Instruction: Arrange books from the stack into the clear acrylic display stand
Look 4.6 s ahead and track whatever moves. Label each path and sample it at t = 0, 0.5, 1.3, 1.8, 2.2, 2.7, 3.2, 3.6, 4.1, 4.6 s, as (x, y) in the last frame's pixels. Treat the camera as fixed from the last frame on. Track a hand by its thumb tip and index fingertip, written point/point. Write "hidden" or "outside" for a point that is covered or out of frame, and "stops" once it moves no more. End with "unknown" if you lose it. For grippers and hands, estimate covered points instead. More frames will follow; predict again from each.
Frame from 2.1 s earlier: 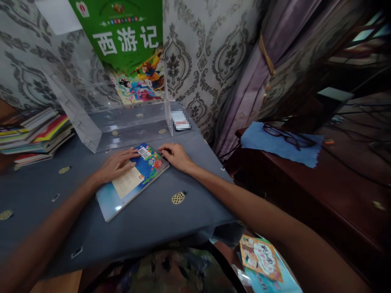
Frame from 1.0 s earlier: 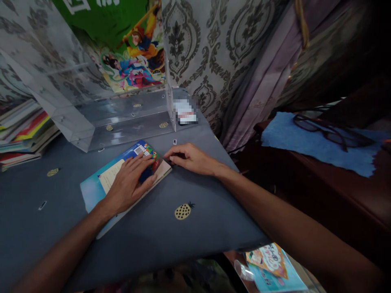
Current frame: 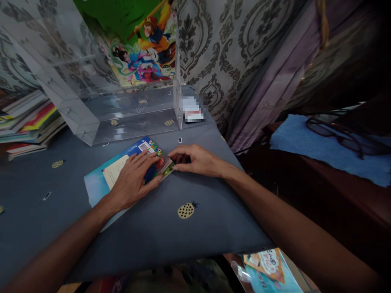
left hand: (161, 176)/(161, 160) (157, 173)/(160, 157) (158, 172)/(162, 161) (160, 173)/(164, 162) (160, 175)/(164, 162) (159, 172)/(163, 161) (159, 172)/(163, 161) (159, 172)/(164, 157) (163, 179)/(166, 169) (162, 177)/(166, 168)
right hand: (173, 168)/(166, 162) (175, 166)/(169, 164) (175, 166)/(168, 166) (173, 163)/(168, 166) (172, 162)/(171, 164) (172, 162)/(171, 160) (172, 170)/(167, 171) (172, 168)/(170, 171) (173, 164)/(171, 168) (175, 162)/(169, 165)

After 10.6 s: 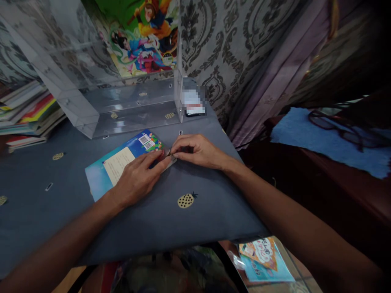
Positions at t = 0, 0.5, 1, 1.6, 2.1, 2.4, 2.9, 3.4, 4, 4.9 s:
left hand: (159, 168)/(172, 158) (163, 169)/(166, 162) (161, 168)/(165, 161) (163, 169)/(165, 161) (159, 168)/(170, 159) (162, 170)/(166, 163) (163, 169)/(165, 163) (160, 170)/(171, 159) (164, 169)/(165, 162) (164, 169)/(166, 160)

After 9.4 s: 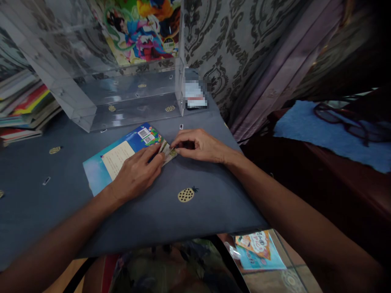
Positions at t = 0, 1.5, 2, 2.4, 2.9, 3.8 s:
left hand: (161, 162)/(165, 157) (161, 162)/(171, 151) (164, 160)/(165, 151) (161, 154)/(159, 156) (166, 156)/(162, 155) (165, 164)/(169, 154)
right hand: (177, 150)/(171, 151) (175, 149)/(171, 152) (173, 148)/(171, 151) (171, 149)/(159, 144) (171, 148)/(165, 150) (175, 154)/(168, 152)

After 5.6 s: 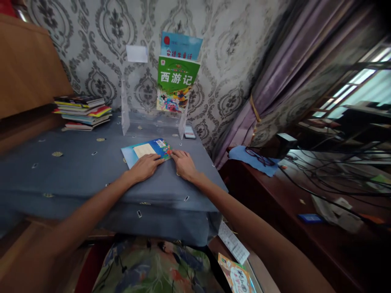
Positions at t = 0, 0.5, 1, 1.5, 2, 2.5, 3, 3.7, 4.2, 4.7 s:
blue children's book: (145, 154) (146, 153) (147, 152) (147, 153) (148, 164) (148, 181) (151, 158) (163, 151) (163, 153) (163, 150)
left hand: (157, 164)/(165, 161) (156, 164)/(163, 161) (157, 164)/(164, 162) (122, 151)/(124, 147) (117, 168)/(128, 156) (123, 199)/(142, 187) (141, 151)/(141, 149) (160, 131)/(156, 135) (176, 156)/(179, 155) (173, 163)/(181, 167)
right hand: (176, 161)/(169, 154) (173, 162)/(170, 153) (173, 162)/(168, 153) (173, 162)/(169, 153) (173, 163)/(170, 153) (173, 177)/(167, 162) (176, 168)/(170, 164) (178, 159)/(180, 164) (177, 162)/(180, 163) (179, 164)/(181, 161)

